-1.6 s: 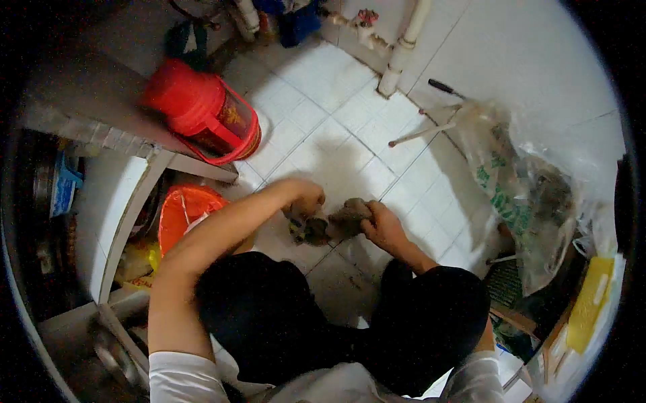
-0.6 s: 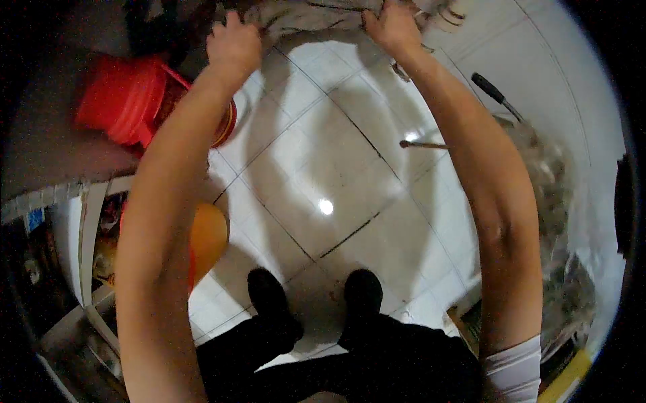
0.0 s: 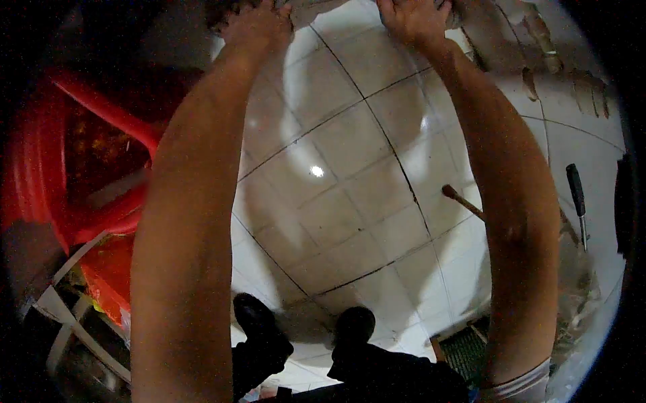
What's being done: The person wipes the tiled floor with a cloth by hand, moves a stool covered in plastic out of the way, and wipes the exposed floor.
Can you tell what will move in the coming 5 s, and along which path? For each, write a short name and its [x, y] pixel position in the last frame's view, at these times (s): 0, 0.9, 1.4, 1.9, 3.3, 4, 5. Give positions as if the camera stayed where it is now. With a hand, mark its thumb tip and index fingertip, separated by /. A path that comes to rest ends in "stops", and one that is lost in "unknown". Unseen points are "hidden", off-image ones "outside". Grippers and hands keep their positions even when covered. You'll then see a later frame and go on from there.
grey-brown cleaning cloth: [328, 5] [333, 218] [304, 97] [259, 113] [367, 76] [344, 98] [261, 92]
left hand: [284, 31]/[278, 4] [299, 243]/[253, 223] [294, 123]/[244, 113] [287, 169]/[251, 140] [365, 158]/[352, 126] [323, 152]/[293, 125] [286, 147]/[246, 134]
right hand: outside [378, 215]/[406, 186] [349, 27]/[374, 2] [218, 71]/[214, 54] [414, 34]/[434, 18] [383, 12]/[423, 4] [231, 31]/[230, 11]

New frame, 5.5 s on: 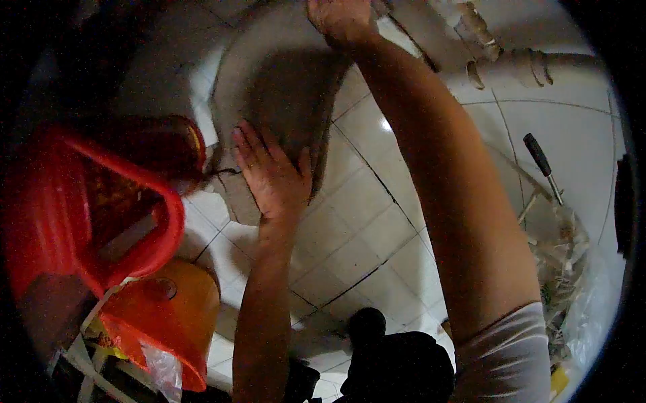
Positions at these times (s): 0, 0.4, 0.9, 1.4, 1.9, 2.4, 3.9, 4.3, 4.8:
grey-brown cleaning cloth: [281, 91] [301, 96] [319, 184] [300, 142] [332, 283] [381, 281] [354, 299] [432, 216] [414, 200]
left hand: [301, 149]/[262, 129] [309, 165]/[268, 140] [308, 239]/[269, 224] [312, 193]/[268, 165] [310, 308]/[298, 291] [308, 299]/[311, 285] [284, 321]/[288, 313] [370, 227]/[401, 200] [360, 204]/[375, 187]
right hand: [307, 4]/outside [361, 48]/[378, 57] [348, 134]/[376, 106] [358, 73]/[379, 44] [368, 285]/[366, 272] [480, 250]/[510, 248] [396, 292]/[406, 283] [466, 222]/[493, 208] [443, 224]/[456, 206]

